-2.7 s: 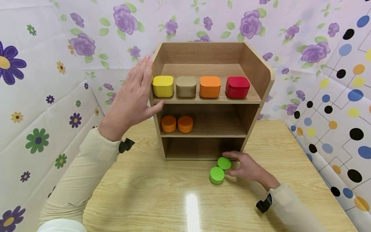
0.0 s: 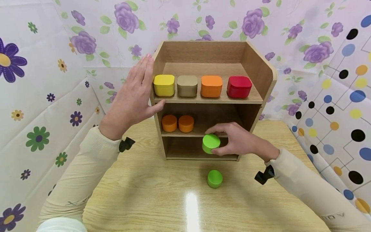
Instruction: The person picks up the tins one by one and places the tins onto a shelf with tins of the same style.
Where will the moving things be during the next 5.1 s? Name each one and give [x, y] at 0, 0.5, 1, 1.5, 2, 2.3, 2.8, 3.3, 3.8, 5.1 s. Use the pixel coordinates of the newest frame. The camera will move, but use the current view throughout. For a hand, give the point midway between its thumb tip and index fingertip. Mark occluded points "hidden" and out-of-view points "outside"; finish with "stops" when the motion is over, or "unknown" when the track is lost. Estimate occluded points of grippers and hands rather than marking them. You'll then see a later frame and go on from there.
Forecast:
round green tin: [211, 144] [203, 129] [204, 124] stops
right hand: [206, 143] [199, 128] [199, 124] [200, 124] [209, 123] [216, 129] [221, 146] [216, 166] [213, 175] [215, 176]

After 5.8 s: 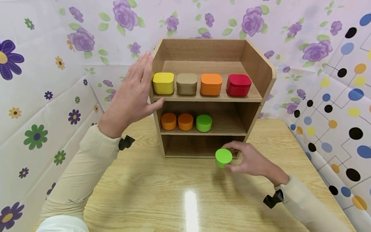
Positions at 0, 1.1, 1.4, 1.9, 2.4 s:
round green tin: [224, 158] [227, 133] [227, 129] [226, 125] [225, 125]
right hand: [221, 158] [224, 133] [223, 129] [223, 124] [222, 123]

